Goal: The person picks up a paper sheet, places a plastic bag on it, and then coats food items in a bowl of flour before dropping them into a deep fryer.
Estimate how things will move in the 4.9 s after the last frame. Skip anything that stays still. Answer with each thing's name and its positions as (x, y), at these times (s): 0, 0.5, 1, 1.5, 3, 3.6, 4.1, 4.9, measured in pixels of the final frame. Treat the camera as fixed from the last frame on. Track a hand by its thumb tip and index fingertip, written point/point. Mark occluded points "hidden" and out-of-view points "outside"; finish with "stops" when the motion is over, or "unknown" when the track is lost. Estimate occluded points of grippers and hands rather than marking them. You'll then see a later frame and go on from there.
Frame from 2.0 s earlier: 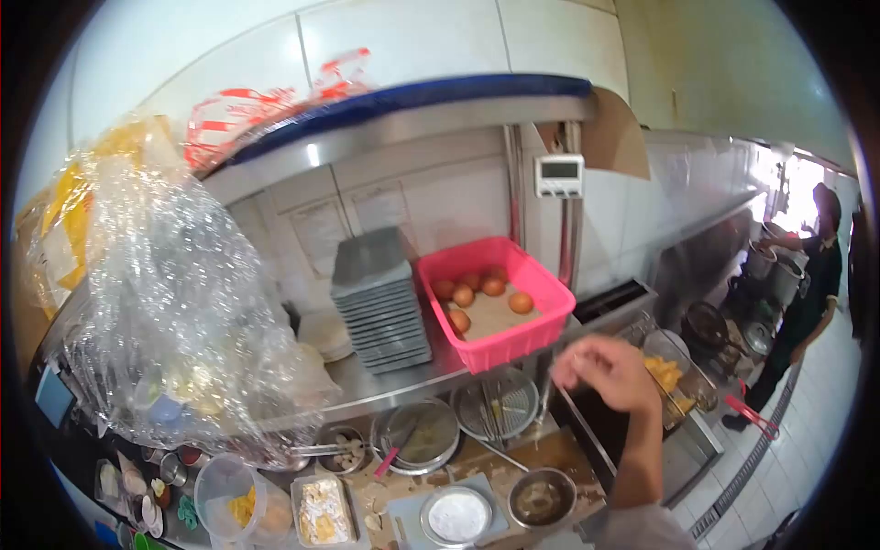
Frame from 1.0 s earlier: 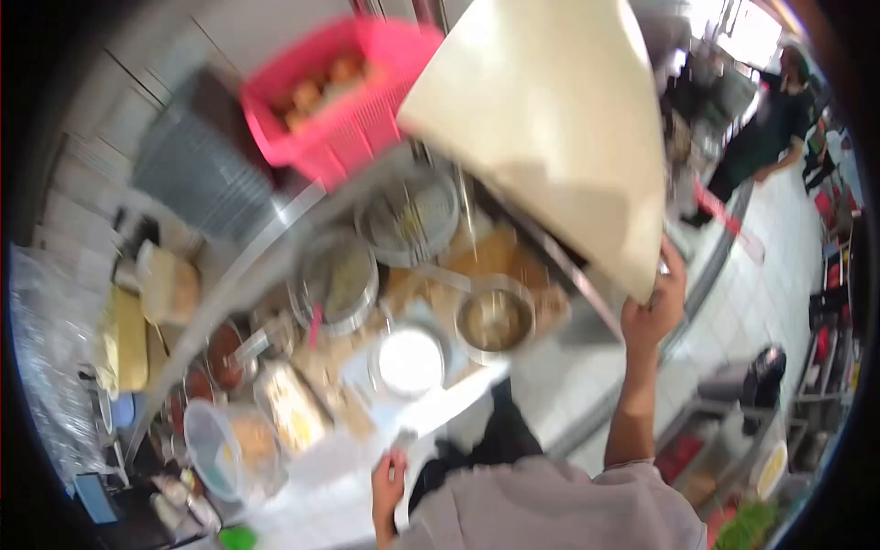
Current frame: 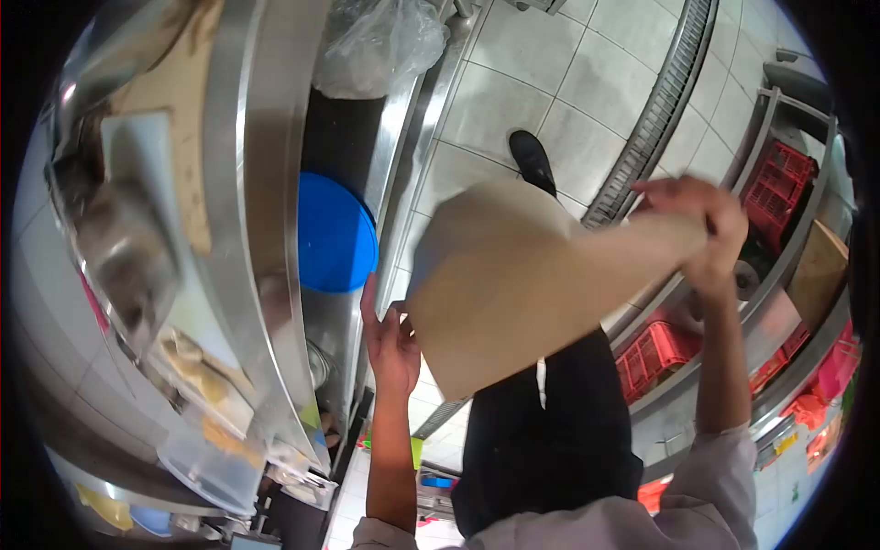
brown paper sheet: (516, 296) (511, 95) (611, 28) (606, 36) (348, 115) (364, 142) hidden hidden
clear crumpled plastic bag: (378, 45) (378, 45) (378, 45) (378, 45) (370, 21) (401, 33) hidden hidden
left hand: (397, 312)/(374, 279) (448, 202)/(409, 150) (533, 161)/(482, 137) (543, 158)/(493, 128) (345, 100)/(330, 75) (383, 232)/(350, 224) (372, 338)/(369, 328) (159, 420)/(168, 408)
right hand: (654, 229)/(654, 211) (499, 48)/(492, 59) (516, 104)/(506, 83) (476, 90)/(459, 71) (397, 54)/(398, 17) (534, 161)/(542, 118) (649, 326)/(651, 310) (101, 78)/(87, 61)

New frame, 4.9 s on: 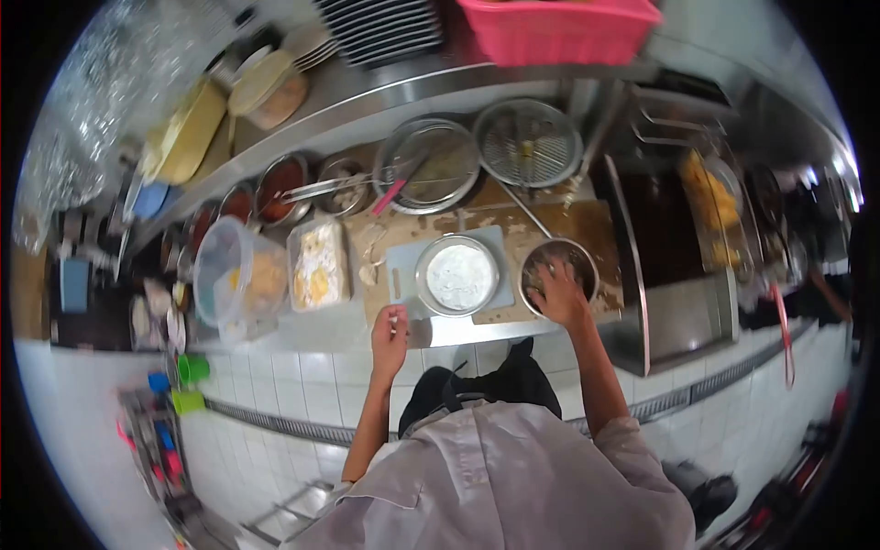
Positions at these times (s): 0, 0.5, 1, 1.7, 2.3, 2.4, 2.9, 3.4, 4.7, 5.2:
garlic bulb: (367, 274) (367, 274) (367, 274) (375, 288) (383, 303) (388, 304) (396, 299) (387, 297) stops
handful of raw food pieces: (553, 274) (552, 269) (552, 274) (552, 287) (547, 289) (539, 286) (536, 276) (544, 280) (540, 305) hidden
left hand: (403, 313)/(406, 314) (441, 291)/(426, 281) (406, 289)/(396, 282) (378, 284)/(371, 275) (372, 306)/(366, 303) (377, 307)/(369, 305) (389, 292)/(384, 294) (484, 323)/(482, 311) (520, 309)/(552, 297) (540, 288)/(550, 288)
right hand: (533, 291)/(539, 266) (534, 294)/(534, 274) (542, 302)/(540, 286) (560, 284)/(562, 279) (549, 283)/(552, 277) (538, 280)/(541, 276) (506, 283)/(506, 271) (533, 289)/(536, 275) (535, 301)/(537, 299) (533, 300)/(532, 297)

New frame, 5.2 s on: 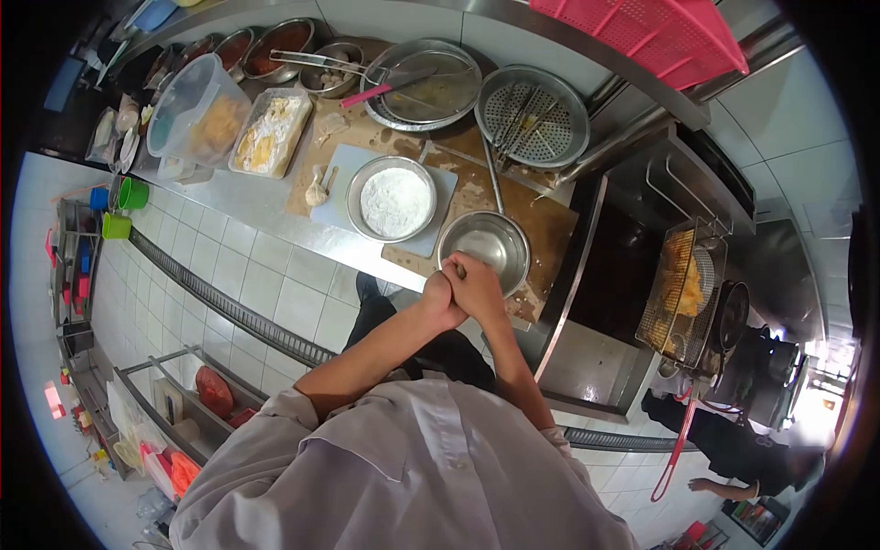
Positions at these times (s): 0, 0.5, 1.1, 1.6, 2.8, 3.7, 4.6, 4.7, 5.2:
left hand: (460, 258)/(470, 262) (458, 258)/(474, 261) (423, 214)/(445, 217) (361, 162)/(380, 163) (327, 181)/(340, 174) (314, 172)/(329, 157) (310, 170)/(327, 158) (310, 169)/(328, 159) (320, 171)/(338, 161)
right hand: (447, 265)/(449, 262) (449, 259)/(451, 258) (420, 209)/(424, 216) (400, 169)/(399, 164) (425, 224)/(436, 215) (414, 211)/(425, 204) (424, 218)/(434, 209) (414, 224)/(424, 213) (415, 218)/(425, 206)

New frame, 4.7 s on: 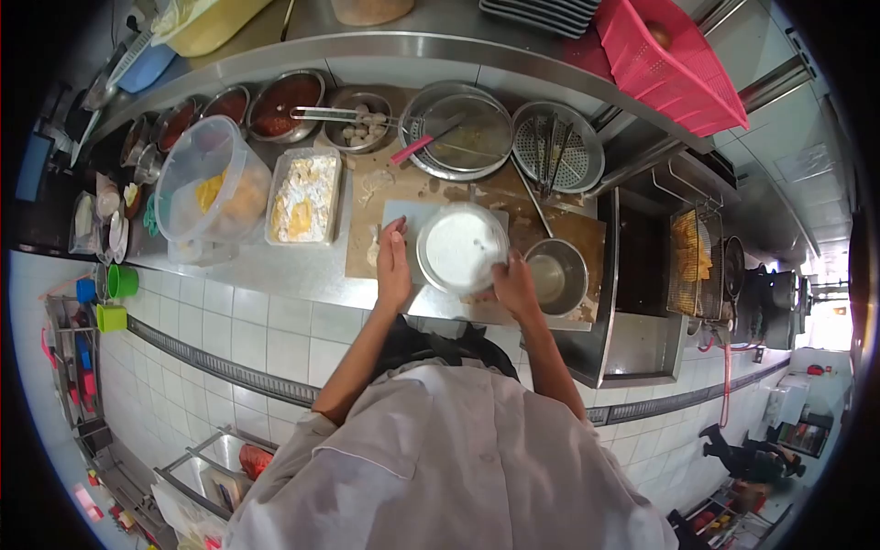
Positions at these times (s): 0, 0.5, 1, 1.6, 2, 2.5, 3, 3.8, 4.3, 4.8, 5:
steel bowl of flour: (462, 249) (470, 249) (482, 241) (459, 244) (470, 234) (465, 242) (473, 250) (454, 250) (471, 245) (601, 278) (629, 297)
left hand: (396, 234)/(402, 220) (411, 235)/(417, 222) (399, 227)/(404, 212) (402, 230)/(408, 220) (403, 230)/(410, 220) (402, 237)/(411, 227) (408, 237)/(416, 228) (428, 258)/(427, 239) (442, 248)/(439, 226) (584, 265)/(589, 246) (615, 286)/(619, 268)
right hand: (502, 267)/(502, 255) (503, 262)/(502, 248) (511, 256)/(510, 246) (501, 260)/(502, 250) (506, 259)/(504, 248) (504, 256)/(504, 244) (507, 259)/(508, 252) (451, 270)/(451, 239) (475, 271)/(477, 244) (593, 301)/(604, 267) (615, 317)/(628, 290)

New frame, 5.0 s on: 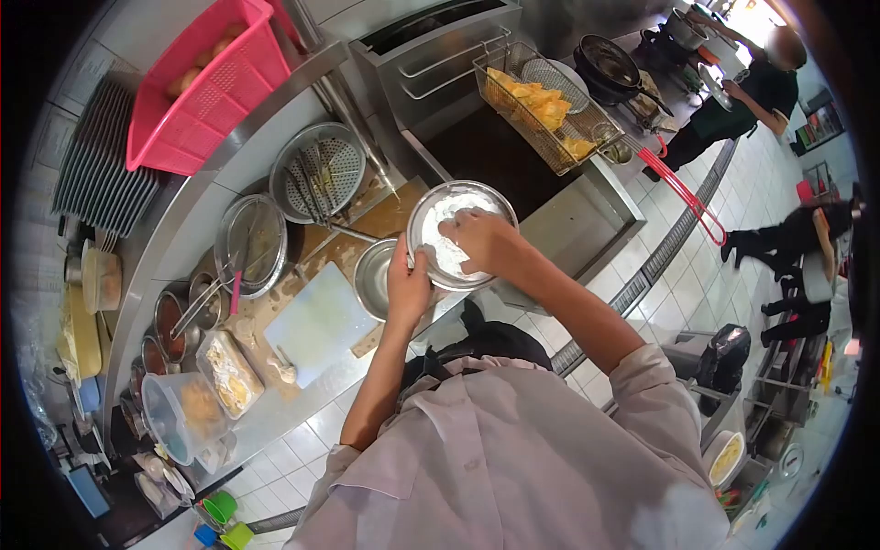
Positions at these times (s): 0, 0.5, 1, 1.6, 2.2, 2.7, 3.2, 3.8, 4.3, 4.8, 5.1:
steel bowl of flour: (461, 235) (464, 230) (464, 234) (478, 236) (472, 236) (468, 234) (453, 244) (455, 252) (508, 258) (497, 253) (498, 250)
flour-coated food clump: hidden hidden hidden hidden (418, 227) (418, 198) (512, 184) (516, 170) stops
left hand: (421, 250)/(417, 227) (434, 248)/(419, 228) (431, 257)/(415, 236) (445, 257)/(430, 236) (441, 258)/(425, 237) (440, 255)/(423, 233) (423, 268)/(409, 250) (423, 277)/(409, 257) (478, 274)/(465, 249) (468, 275)/(453, 254) (471, 273)/(458, 253)
right hand: (466, 264)/(449, 232) (468, 236)/(450, 220) (465, 260)/(440, 244) (473, 250)/(449, 238) (461, 240)/(445, 217) (469, 219)/(466, 195) (518, 212)/(516, 194) (563, 214)/(570, 194) (590, 235)/(589, 221) (491, 275)/(478, 262) (501, 263)/(492, 257)

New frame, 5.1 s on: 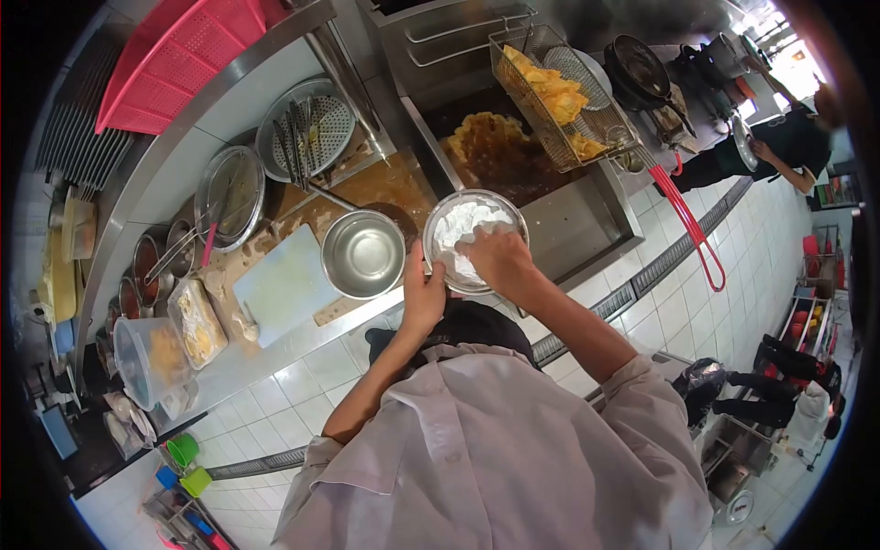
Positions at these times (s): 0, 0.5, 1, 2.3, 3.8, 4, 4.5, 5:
steel bowl of flour: (476, 242) (481, 241) (476, 239) (478, 242) (469, 230) (458, 234) (452, 241) (483, 252)
flour-coated food clump: hidden hidden hidden hidden (477, 174) (523, 173) (512, 155) (512, 155)
left hand: (441, 262)/(432, 237) (443, 260)/(430, 234) (440, 258)/(428, 235) (443, 261)/(431, 235) (434, 250)/(420, 222) (423, 253)/(410, 226) (410, 258)/(397, 231) (443, 266)/(437, 240)
right hand: (476, 257)/(468, 248) (481, 266)/(466, 250) (470, 235)/(458, 212) (491, 261)/(483, 257) (483, 214)/(476, 188) (530, 201)/(531, 178) (549, 185)/(556, 179) (608, 276)/(613, 261)

